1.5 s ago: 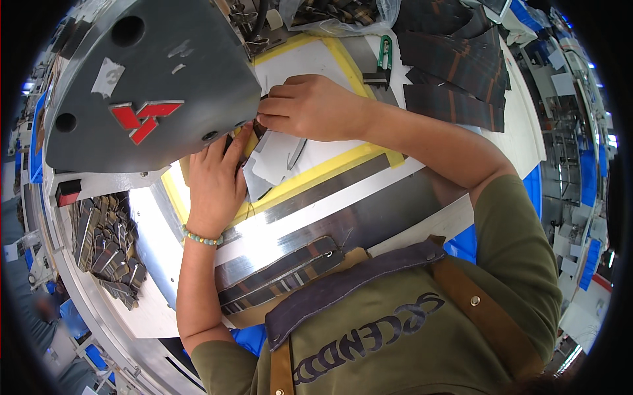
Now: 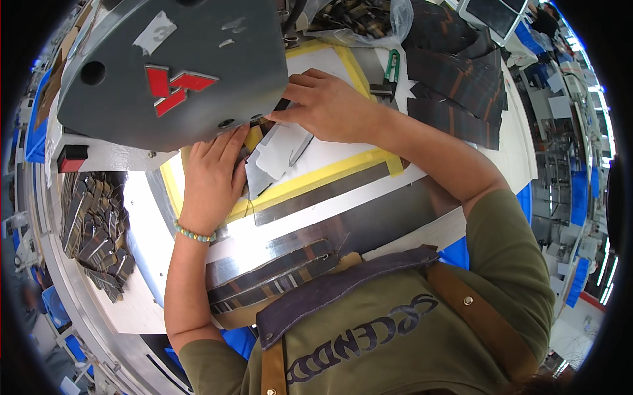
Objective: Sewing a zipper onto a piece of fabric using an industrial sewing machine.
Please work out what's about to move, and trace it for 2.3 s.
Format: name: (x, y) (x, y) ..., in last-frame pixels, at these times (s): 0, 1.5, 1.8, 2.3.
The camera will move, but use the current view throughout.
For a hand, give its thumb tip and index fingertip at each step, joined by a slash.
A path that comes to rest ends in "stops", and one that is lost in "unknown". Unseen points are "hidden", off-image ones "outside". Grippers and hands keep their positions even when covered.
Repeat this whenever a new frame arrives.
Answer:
dark plaid fabric piece with zipper and tan lining: (255, 126) (229, 143) stops
left hand: (231, 166)/(245, 124) (304, 203)/(295, 200) (216, 151)/(207, 140) (220, 149)/(206, 138)
right hand: (288, 121)/(273, 119) (302, 116)/(275, 113) (302, 119)/(275, 116) (302, 122)/(275, 117)

